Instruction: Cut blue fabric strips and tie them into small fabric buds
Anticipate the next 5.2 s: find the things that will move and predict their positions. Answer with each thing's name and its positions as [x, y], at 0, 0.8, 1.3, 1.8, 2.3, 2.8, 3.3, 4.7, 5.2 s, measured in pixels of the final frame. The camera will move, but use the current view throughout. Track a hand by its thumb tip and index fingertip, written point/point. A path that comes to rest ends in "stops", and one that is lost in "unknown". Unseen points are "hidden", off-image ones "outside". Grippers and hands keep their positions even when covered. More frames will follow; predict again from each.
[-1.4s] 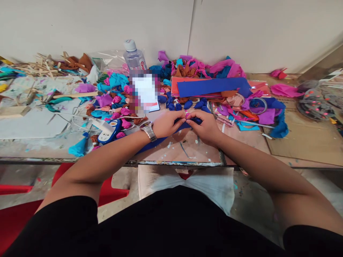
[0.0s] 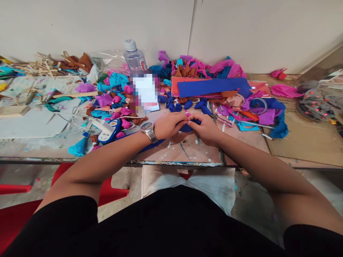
long blue fabric strip: [160, 142] [161, 142] [162, 142] [160, 137] [182, 119] [178, 120] [176, 121] [151, 119] [182, 123]
left hand: [210, 120]/[210, 121] [209, 122]/[209, 121] [208, 121]/[208, 122] [199, 113]/[201, 113] [196, 112]/[199, 111] [195, 110]/[197, 110] [195, 110]/[196, 111] [208, 119]/[207, 122] [201, 118]/[203, 120]
right hand: [211, 120]/[210, 122] [212, 120]/[211, 121] [213, 120]/[213, 120] [215, 116]/[214, 118] [214, 116]/[214, 118] [216, 113]/[217, 116] [216, 114]/[216, 116] [211, 119]/[211, 121] [214, 117]/[215, 119]

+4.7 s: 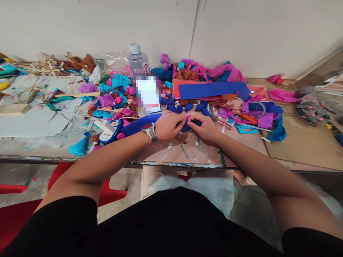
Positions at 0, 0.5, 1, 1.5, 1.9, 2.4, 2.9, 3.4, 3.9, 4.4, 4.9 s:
long blue fabric strip: [152, 119] [183, 125] [184, 127] [182, 129] [185, 126] [179, 122] [162, 116] [137, 129] stops
left hand: [208, 121]/[208, 124] [202, 119]/[203, 122] [202, 118]/[202, 122] [205, 118]/[203, 121] [207, 120]/[203, 123] [199, 125]/[206, 111] [199, 123]/[208, 112] [214, 131]/[211, 118] [208, 123]/[209, 123] [206, 121]/[209, 115] [207, 122]/[207, 125]
right hand: [212, 121]/[211, 123] [215, 119]/[215, 121] [214, 119]/[216, 120] [213, 122]/[213, 123] [216, 118]/[216, 120] [218, 117]/[217, 119] [220, 118]/[219, 118] [213, 122]/[211, 122] stops

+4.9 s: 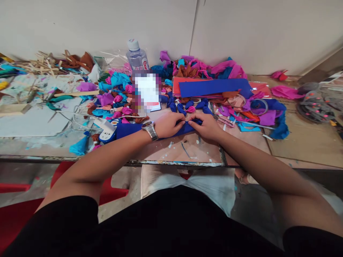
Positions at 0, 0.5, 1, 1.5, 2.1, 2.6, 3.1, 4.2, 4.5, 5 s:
long blue fabric strip: [137, 128] [137, 128] [137, 128] [158, 140] [158, 140] [159, 140] [159, 140] [159, 141] [160, 140] [162, 140]

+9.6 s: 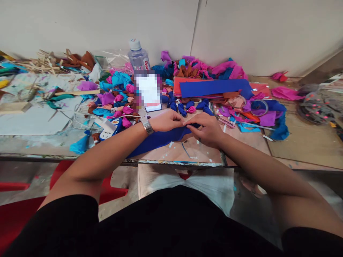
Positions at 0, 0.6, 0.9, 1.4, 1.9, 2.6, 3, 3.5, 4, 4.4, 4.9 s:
long blue fabric strip: [160, 139] [162, 139] [162, 140] [139, 126] [159, 137] [161, 136] [161, 135] [162, 139] stops
right hand: [211, 124]/[207, 123] [212, 122]/[210, 122] [211, 121]/[211, 121] [213, 121]/[212, 123] [212, 120]/[212, 120] [214, 121]/[215, 123] [215, 120]/[215, 121] [212, 124]/[210, 123] [211, 125]/[207, 125] stops

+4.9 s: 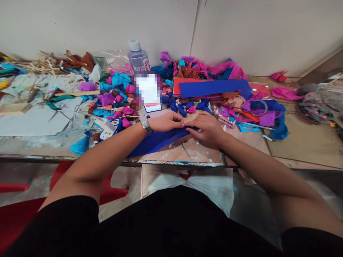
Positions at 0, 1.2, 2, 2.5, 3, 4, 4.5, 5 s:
left hand: [209, 124]/[204, 129] [209, 122]/[207, 125] [209, 123]/[209, 125] [208, 122]/[207, 124] [202, 118]/[204, 119] [204, 123]/[204, 125] [204, 125]/[205, 127] [207, 122]/[205, 126]
right hand: [210, 127]/[207, 126] [212, 120]/[210, 121] [212, 123]/[211, 124] [213, 123]/[214, 124] [215, 121]/[215, 121] [213, 123]/[213, 123] [211, 124]/[208, 123] [211, 124]/[208, 124]

